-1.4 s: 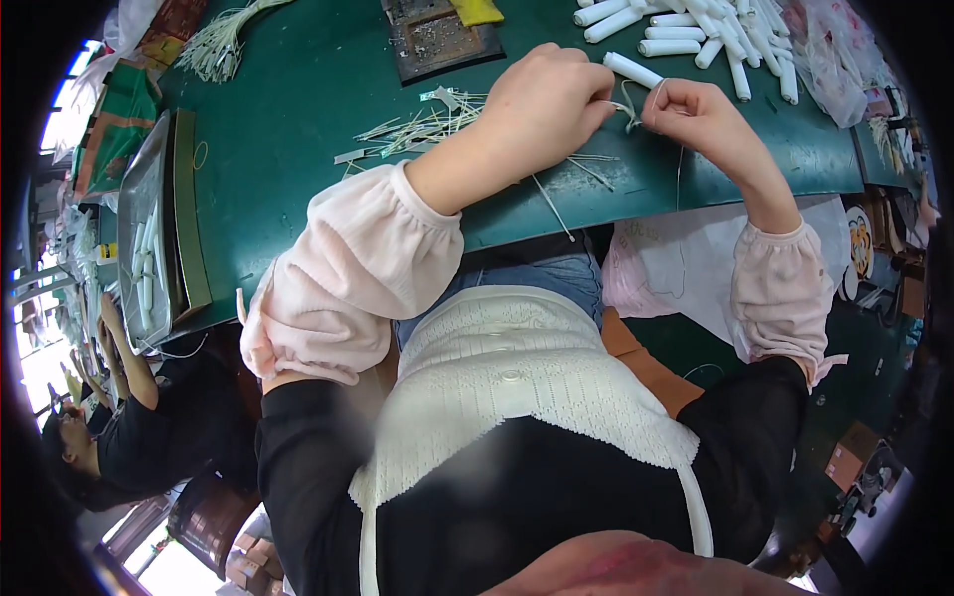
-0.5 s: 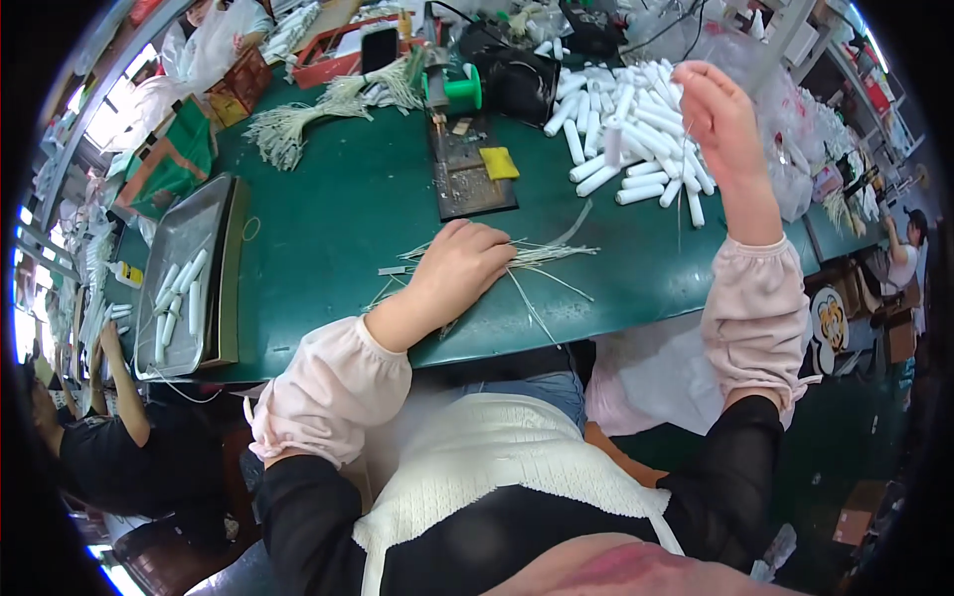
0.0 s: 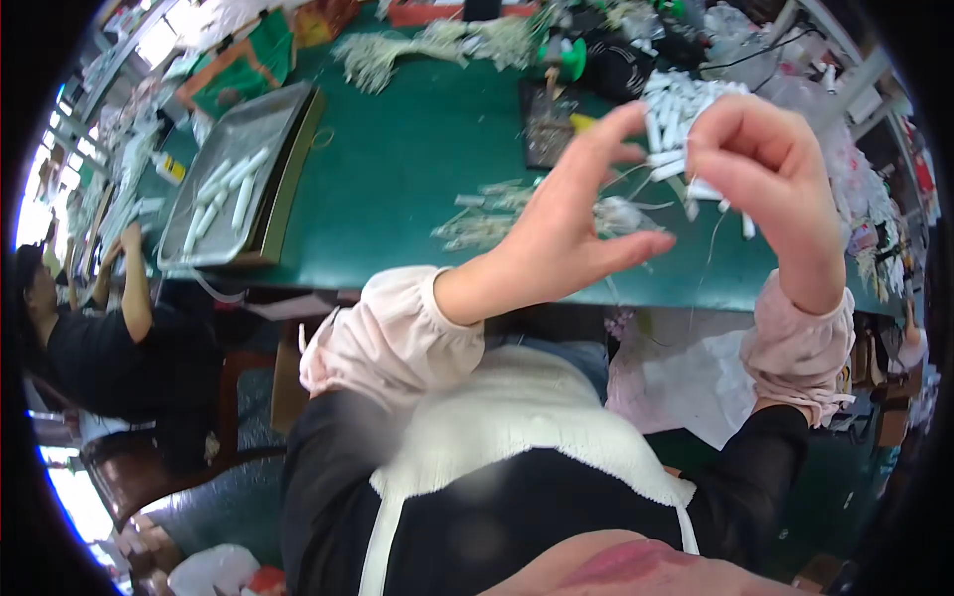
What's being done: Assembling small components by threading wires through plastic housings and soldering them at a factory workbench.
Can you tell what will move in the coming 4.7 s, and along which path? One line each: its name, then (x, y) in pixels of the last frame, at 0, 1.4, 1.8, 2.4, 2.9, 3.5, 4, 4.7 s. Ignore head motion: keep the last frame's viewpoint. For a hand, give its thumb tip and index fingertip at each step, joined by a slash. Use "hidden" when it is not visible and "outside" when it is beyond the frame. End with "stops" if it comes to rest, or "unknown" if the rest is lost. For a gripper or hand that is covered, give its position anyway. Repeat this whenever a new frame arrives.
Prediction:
pile of small wired circuit boards: (499, 221) (499, 221) (499, 221) (499, 221) (547, 227) (561, 221) (561, 221) (545, 232)
thin solder wire: (711, 246) (644, 284) (634, 286) (615, 289) (659, 294) hidden hidden (672, 210)
small circuit board with white leads: hidden hidden hidden hidden hidden (620, 203) (590, 212) (625, 133)
left hand: (653, 248)/(640, 135) (398, 354)/(394, 347) (434, 314)/(429, 300) (431, 374)/(436, 367) (504, 261)/(534, 213) (504, 209)/(511, 189) (558, 211)/(554, 186) (530, 271)/(553, 218)
right hand: (698, 159)/(692, 154) (654, 238)/(645, 244) (672, 170)/(641, 182) (593, 259)/(599, 199) (587, 241)/(573, 224) (730, 152)/(739, 140) (620, 200)/(614, 181) (648, 159)/(647, 157)

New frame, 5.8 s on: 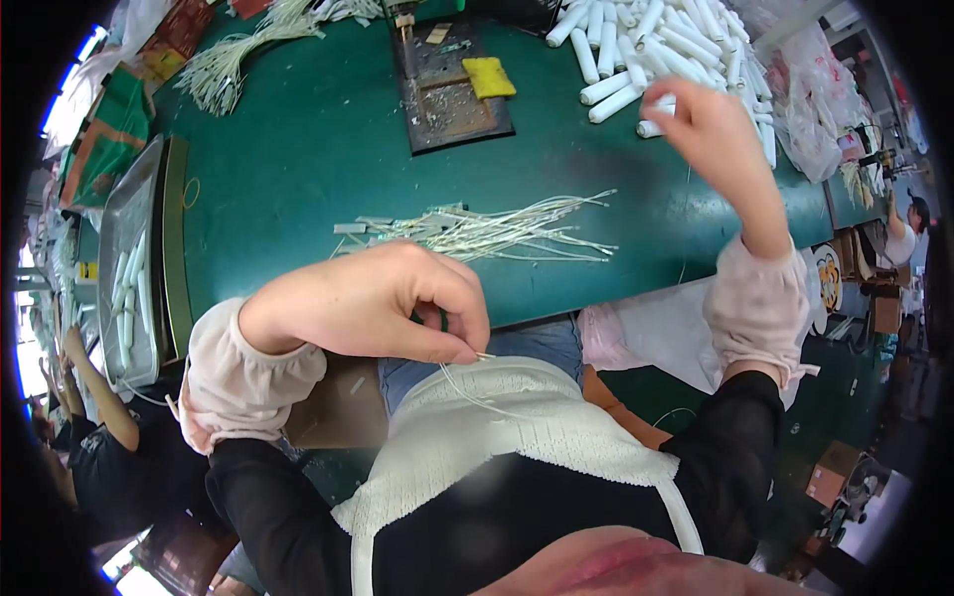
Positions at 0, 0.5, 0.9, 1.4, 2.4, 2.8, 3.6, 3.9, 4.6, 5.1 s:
thin solder wire: (687, 186) (655, 187) (624, 189) (507, 212) hidden hidden (492, 187) (491, 171) (487, 160) (491, 163)
white plastic tube housing: hidden (653, 66) (543, 111) (474, 191) (456, 190) (450, 171) (444, 167) (433, 148) (424, 131) (429, 138)
small circuit board with white leads: (459, 381) (453, 270) (453, 260) (443, 196) hidden hidden (381, 167) (383, 154) (368, 139) (374, 148)
left hand: (465, 360)/(472, 353) (458, 236)/(458, 228) (455, 218)/(458, 209) (437, 206)/(438, 205) (426, 166)/(419, 167) (416, 143)/(415, 146) (420, 127)/(422, 134) (412, 105)/(417, 115) (403, 85)/(406, 101) (412, 94)/(413, 106)
right hand: (656, 122)/(658, 107) (666, 84)/(671, 65) (579, 124)/(576, 104) (480, 183)/(474, 149) (433, 190)/(445, 154) (445, 174)/(443, 134) (460, 162)/(440, 124) (471, 121)/(468, 100) (464, 89)/(464, 95) (472, 88)/(469, 94)

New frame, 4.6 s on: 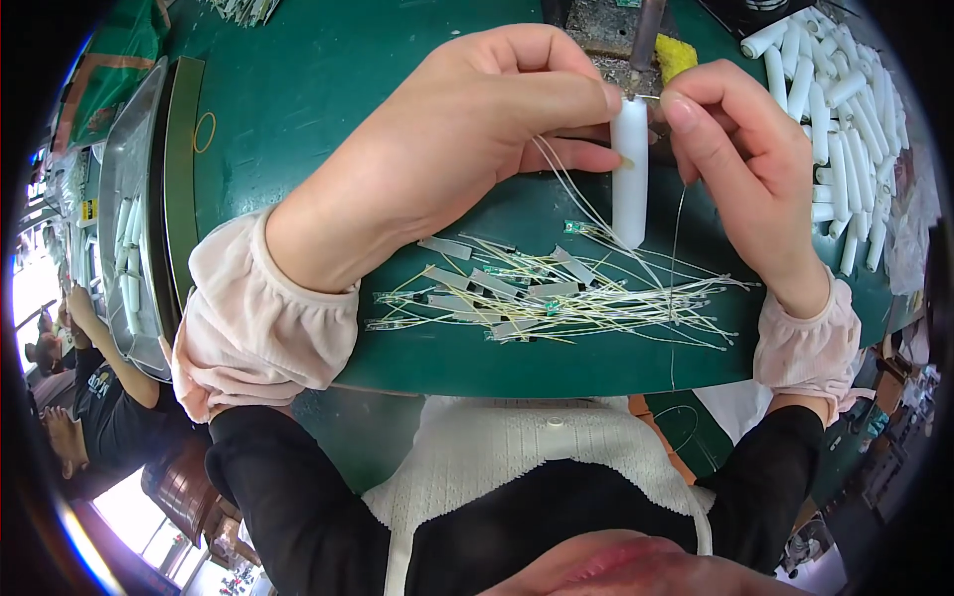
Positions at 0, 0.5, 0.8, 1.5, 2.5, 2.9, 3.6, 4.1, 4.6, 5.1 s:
thin solder wire: (677, 223) (678, 226) (680, 230) (686, 199) (678, 262) (679, 263) (681, 264) (686, 228) (686, 217) (686, 219)
white plastic tube housing: (630, 173) (627, 178) (628, 187) (635, 230) (623, 230) (627, 231) (627, 228) (614, 190) (619, 172) (626, 174)
small circuit board with white leads: (566, 179) (564, 185) (565, 194) hidden (600, 196) (600, 232) (579, 244) (573, 200) (581, 185) (587, 187)
left hand: (619, 87)/(606, 105) (621, 100)/(609, 112) (627, 114)/(612, 127) (619, 223)/(623, 214) (556, 207)/(589, 169) (612, 177)/(609, 180) (630, 170)/(625, 185) (614, 114)/(615, 133) (617, 87)/(618, 110) (603, 72)/(620, 98)
right hand: (676, 113)/(666, 113) (686, 115)/(671, 114) (659, 147)/(658, 111) (647, 245)/(655, 183) (646, 233)/(646, 169) (653, 227)/(642, 168) (654, 219)/(636, 160) (696, 129)/(692, 125) (695, 111)/(688, 106) (704, 112)/(695, 101)

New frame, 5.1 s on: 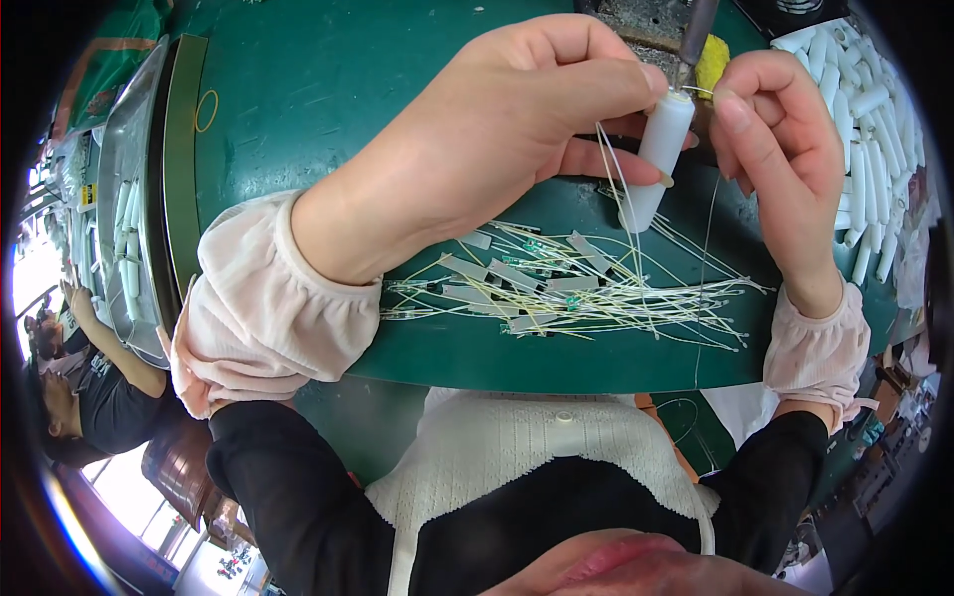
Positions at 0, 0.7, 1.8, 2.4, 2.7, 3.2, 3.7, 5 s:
thin solder wire: (711, 212) (699, 279) (727, 332) (723, 302) (721, 282) (712, 321) (801, 270) (707, 227)
white plastic tube housing: (656, 161) (698, 170) hidden hidden hidden hidden hidden hidden
white plastic tube housing: (816, 151) (816, 151) (816, 151) (816, 151) (816, 151) (816, 151) (784, 153) (668, 171)
small circuit board with white leads: (614, 171) (548, 224) hidden hidden hidden hidden hidden hidden
small circuit board with white leads: (663, 228) hidden (662, 205) (669, 226) (669, 210) (664, 219) (650, 196) (669, 148)
left hand: (637, 53)/(652, 81) (607, 1)/(622, 63) (605, 177)/(599, 125) (641, 249)/(671, 199) (648, 244)/(681, 202) (649, 229)/(649, 215) (635, 203)/(636, 194) (656, 114)/(650, 119)
right hand: (734, 103)/(724, 91) (673, 198)/(661, 170) (707, 192)/(711, 186) (704, 212)/(709, 201) (694, 219)/(700, 210) (687, 258)/(691, 244) (789, 160)/(788, 139) (701, 168)/(692, 113)

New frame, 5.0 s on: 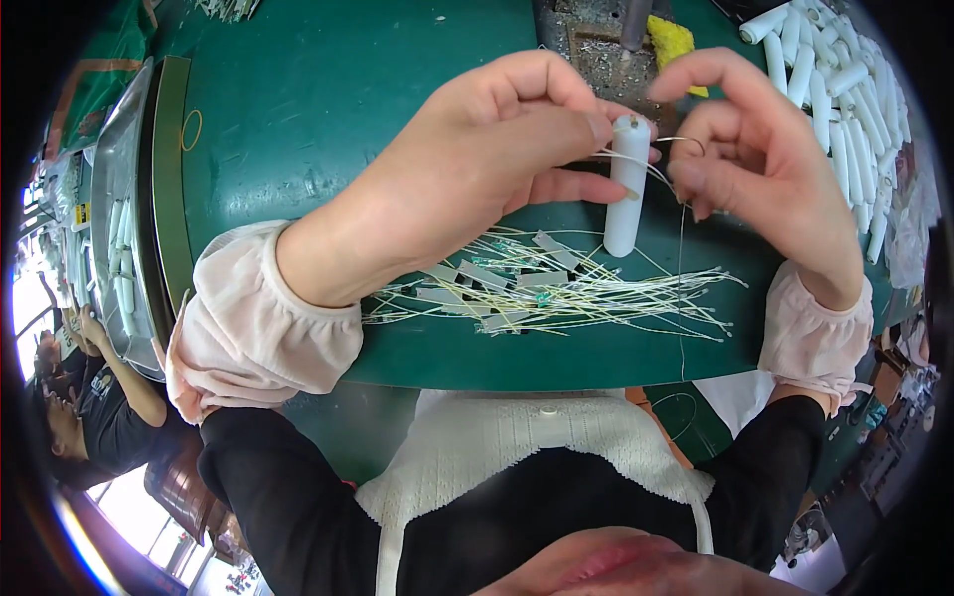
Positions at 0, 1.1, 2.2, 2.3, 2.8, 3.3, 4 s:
thin solder wire: (683, 238) (680, 221) (692, 249) (694, 250) (696, 246) (699, 248) (695, 264)
white plastic tube housing: (626, 185) (632, 152) (637, 176) (638, 177) (644, 182) (643, 190) (649, 194)
small circuit board with white leads: (629, 158) (628, 96) (645, 152) (647, 152) (630, 142) (654, 158) (609, 172)
left hand: (616, 119)/(612, 125) (587, 63)/(595, 67) (624, 121)/(623, 124) (627, 120)/(625, 124) (613, 149)/(618, 139) (626, 145)/(631, 148) (562, 190)/(596, 152)
right hand: (673, 174)/(661, 114) (693, 96)/(686, 85) (656, 178)/(664, 109) (651, 182)/(661, 113) (660, 180)/(667, 114) (663, 187)/(660, 124) (645, 214)/(657, 140)

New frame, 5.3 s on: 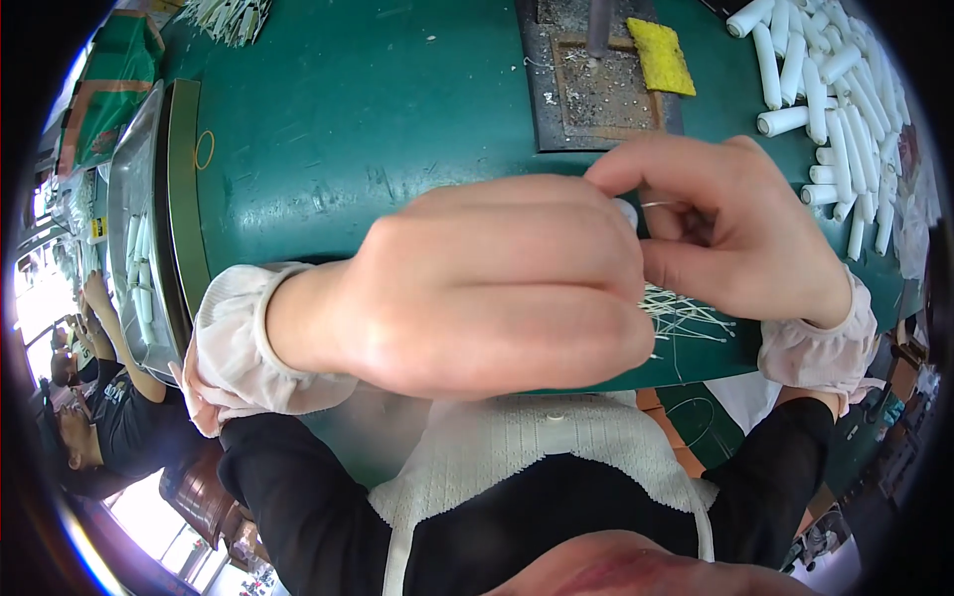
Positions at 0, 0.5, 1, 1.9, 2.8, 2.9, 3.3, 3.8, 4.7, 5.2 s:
thin solder wire: (663, 204) (638, 170) (637, 202) (653, 184) (667, 228) (665, 222) (661, 216) (663, 210) (655, 213) (661, 203)
white plastic tube housing: (625, 215) (640, 211) (622, 258) (621, 229) (605, 165) (607, 161) (599, 156) (601, 158) (594, 154) (592, 158)
small circuit board with white leads: hidden (652, 249) (654, 267) (648, 261) (636, 170) (635, 164) (624, 157) stops
left hand: (608, 335)/(627, 325) (593, 206)/(596, 176) (559, 229)/(582, 200) (607, 199)/(603, 197) (585, 85)/(586, 98) (571, 74)/(577, 88) (557, 61)/(569, 75) (555, 61)/(567, 76) (551, 63)/(560, 79) (558, 72)/(568, 84)
right hand: (653, 251)/(609, 187) (595, 253)/(650, 181) (627, 291)/(636, 216) (593, 242)/(671, 198) (658, 107)/(662, 104) (659, 98)/(660, 95) (652, 91)/(651, 85) (652, 94)/(649, 77) (650, 94)/(645, 86) (659, 93)/(652, 78)

